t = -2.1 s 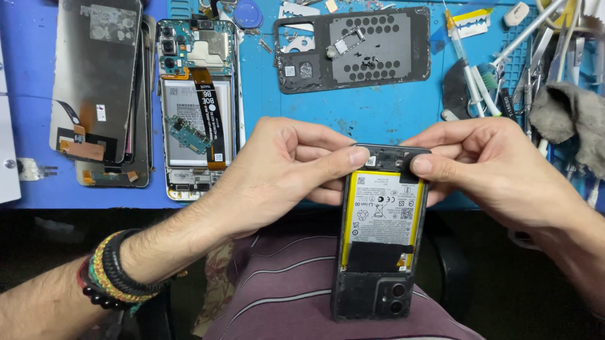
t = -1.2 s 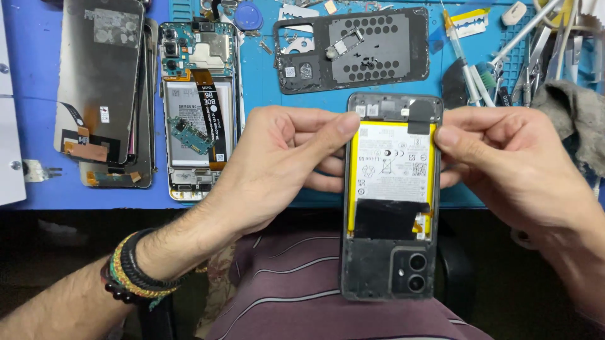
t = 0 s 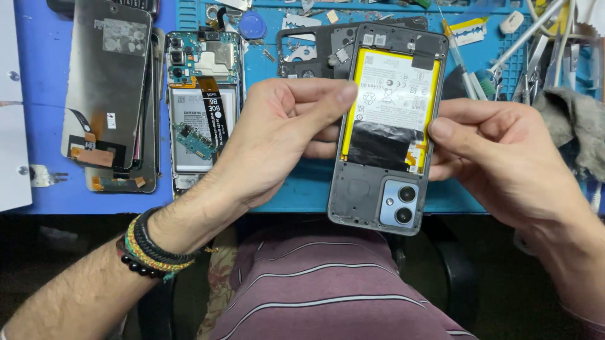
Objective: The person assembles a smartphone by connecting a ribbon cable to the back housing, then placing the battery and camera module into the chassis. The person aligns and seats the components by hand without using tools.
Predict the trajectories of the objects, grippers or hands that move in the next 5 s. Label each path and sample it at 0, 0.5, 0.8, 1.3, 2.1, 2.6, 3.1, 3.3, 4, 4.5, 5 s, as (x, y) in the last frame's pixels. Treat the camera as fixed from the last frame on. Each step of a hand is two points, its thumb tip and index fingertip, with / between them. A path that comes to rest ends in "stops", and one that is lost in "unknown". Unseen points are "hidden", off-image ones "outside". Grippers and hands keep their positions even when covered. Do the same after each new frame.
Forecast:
smartphone with exposed yellow-edged battery: (389, 127) (395, 112) (426, 80) (401, 79) (403, 65) (400, 57) (403, 57) (402, 53) (401, 66) (383, 76) (380, 79)
left hand: (346, 97)/(368, 100) (348, 111)/(363, 105) (313, 93)/(359, 105) (345, 125)/(358, 113) (349, 119)/(361, 107) (357, 136)/(368, 130) (361, 145)/(373, 141) (363, 150)/(371, 147) (348, 132)/(363, 126) (363, 135)/(377, 132) (366, 144)/(382, 133)
right hand: (441, 126)/(417, 116) (443, 118)/(424, 101) (470, 101)/(453, 82) (450, 135)/(419, 115) (444, 131)/(420, 126) (438, 137)/(428, 113) (439, 143)/(428, 110) (439, 146)/(424, 111) (432, 174)/(414, 143) (423, 182)/(406, 147) (430, 181)/(416, 146)

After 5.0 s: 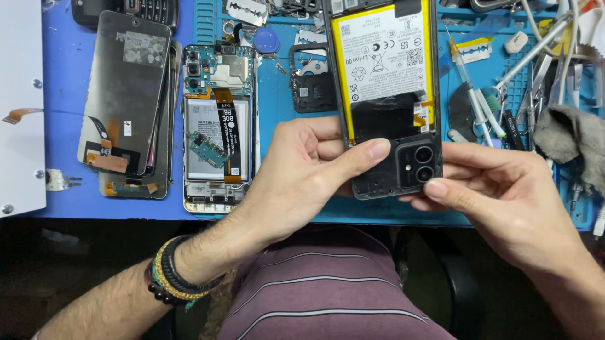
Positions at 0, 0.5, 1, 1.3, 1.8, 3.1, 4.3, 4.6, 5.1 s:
smartphone with exposed yellow-edged battery: (387, 93) (379, 100) (377, 91) (419, 162) (424, 237) (402, 240) (411, 243) (413, 244) (416, 243)
left hand: (374, 155)/(389, 145) (372, 157)/(387, 151) (393, 161)/(398, 146) (360, 207)/(377, 170) (416, 223)/(432, 213) (388, 188)/(397, 158) (389, 167)/(386, 156) (387, 167)/(387, 150) (380, 168)/(384, 153)
right hand: (434, 192)/(420, 158) (442, 195)/(426, 156) (460, 163)/(446, 118) (525, 120)/(484, 104) (461, 123)/(427, 127) (427, 262)/(444, 235) (430, 273)/(457, 233) (434, 278)/(457, 235) (442, 279)/(461, 235)

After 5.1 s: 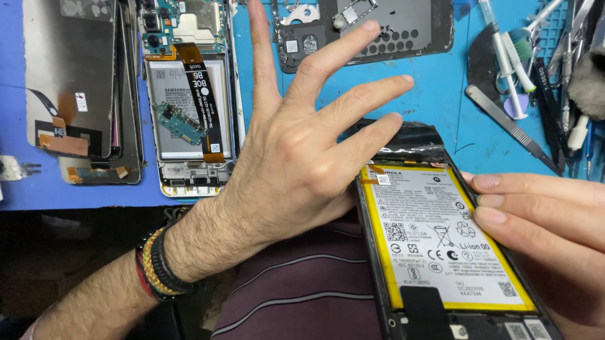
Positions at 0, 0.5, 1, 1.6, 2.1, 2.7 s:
smartphone with exposed yellow-edged battery: (435, 229) (437, 225) (420, 228) (409, 221) (406, 217) (402, 218)
left hand: (390, 140)/(395, 120) (375, 147)/(382, 84) (418, 155)/(413, 163) (421, 154)/(427, 164) (425, 152)/(440, 162) (414, 160)/(431, 173)
right hand: (463, 266)/(489, 217) (464, 267)/(493, 211) (457, 259)/(474, 230) (462, 257)/(462, 245) (453, 249)/(459, 243) (450, 249)/(464, 234)

